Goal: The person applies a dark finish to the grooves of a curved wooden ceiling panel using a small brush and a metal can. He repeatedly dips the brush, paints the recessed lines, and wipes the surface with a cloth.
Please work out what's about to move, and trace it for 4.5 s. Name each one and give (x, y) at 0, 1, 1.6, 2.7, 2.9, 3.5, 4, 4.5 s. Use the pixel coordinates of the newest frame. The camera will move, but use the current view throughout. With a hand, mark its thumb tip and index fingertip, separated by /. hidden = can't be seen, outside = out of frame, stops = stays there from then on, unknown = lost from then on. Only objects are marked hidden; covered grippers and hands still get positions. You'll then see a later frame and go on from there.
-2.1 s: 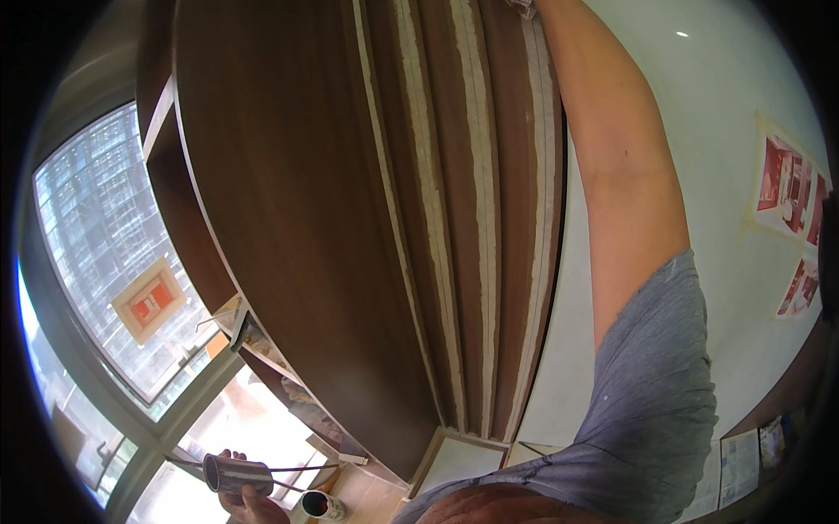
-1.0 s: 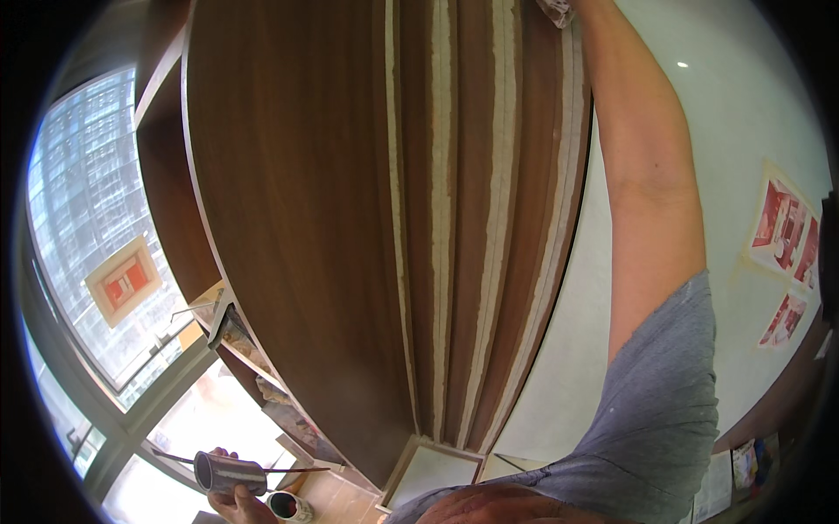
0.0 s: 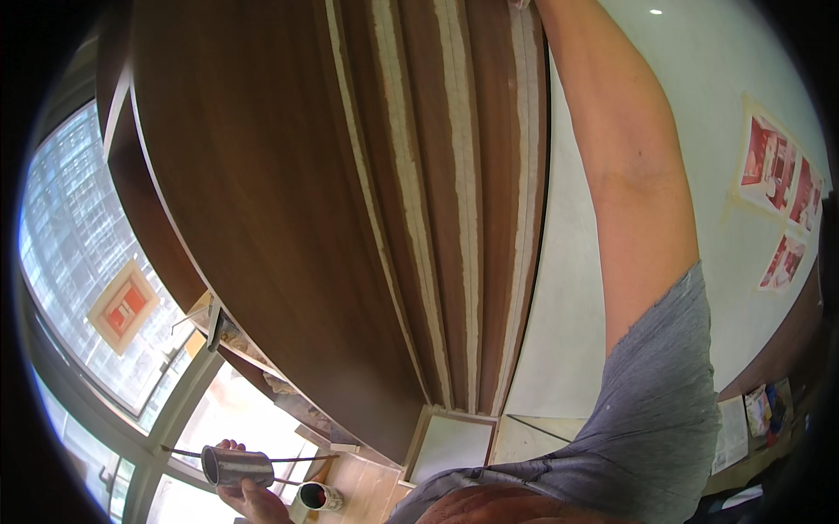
small metal can: (239, 468) (267, 500) (345, 488) outside (330, 518) (338, 450) (402, 462) (378, 498)
thin red paintbrush: (249, 458) (311, 499) (385, 494) (361, 514) (368, 499) (352, 449) (405, 438) hidden
stained white cloth: (520, 4) (508, 188) (530, 486) (550, 505) (554, 501) (533, 521) outside outside
left hand: (239, 477)/(212, 453) outside/(242, 477) outside/(335, 452) outside/(301, 491) outside/(315, 474) (343, 466)/(338, 409) (393, 472)/(428, 436) (395, 520)/(419, 475)
right hand: outside (495, 166)/(485, 142) (524, 481)/(523, 479) (547, 503)/(550, 499) (548, 501)/(556, 497) (533, 512)/(543, 508) outside outside

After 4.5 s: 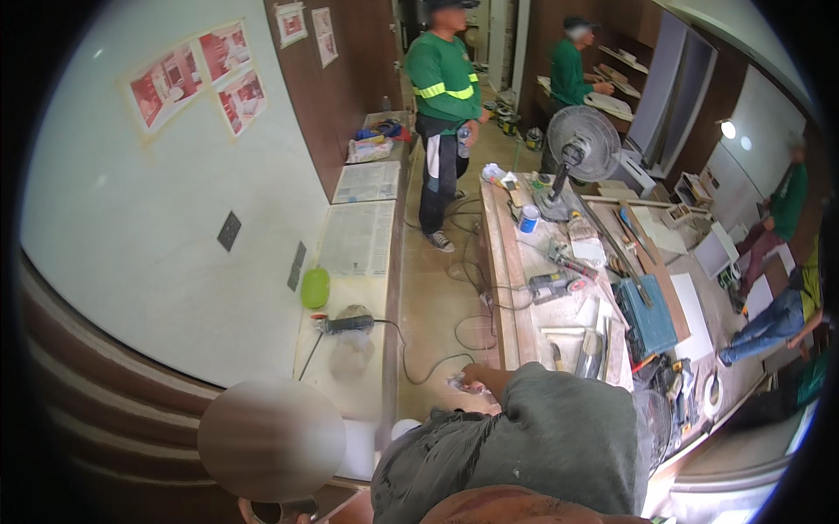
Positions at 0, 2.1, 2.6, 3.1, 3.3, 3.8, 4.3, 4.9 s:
stained white cloth: (467, 384) (437, 396) (472, 403) (464, 407) (483, 404) (446, 392) (458, 398) (455, 392)
right hand: (463, 384)/(460, 375) (434, 401)/(434, 389) (468, 410)/(472, 403) (459, 407)/(461, 403) (472, 406)/(472, 402) (449, 397)/(447, 391) (464, 402)/(460, 397) (462, 397)/(462, 393)

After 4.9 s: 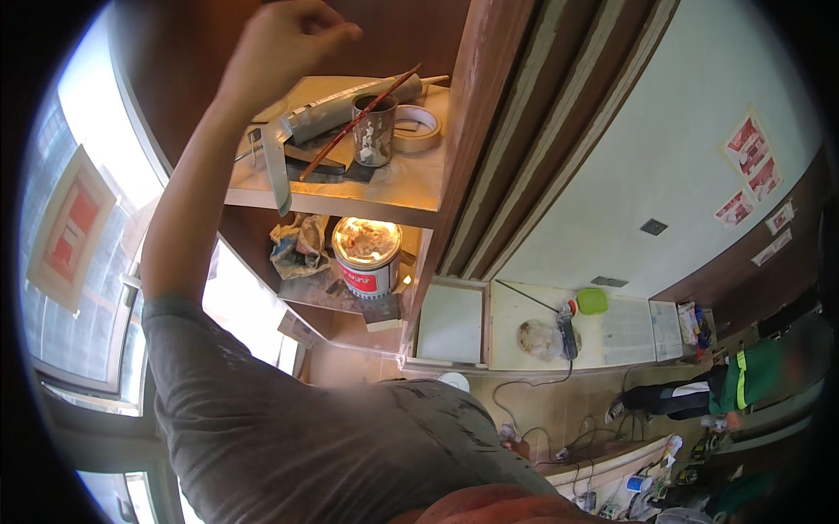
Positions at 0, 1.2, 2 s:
stained white cloth: (507, 434) (534, 324) (532, 363)
left hand: (347, 36)/(329, 30) (474, 358)/(492, 327) (525, 373)/(522, 351)
right hand: (503, 440)/(504, 439) (545, 332)/(537, 314) (536, 371)/(528, 367)

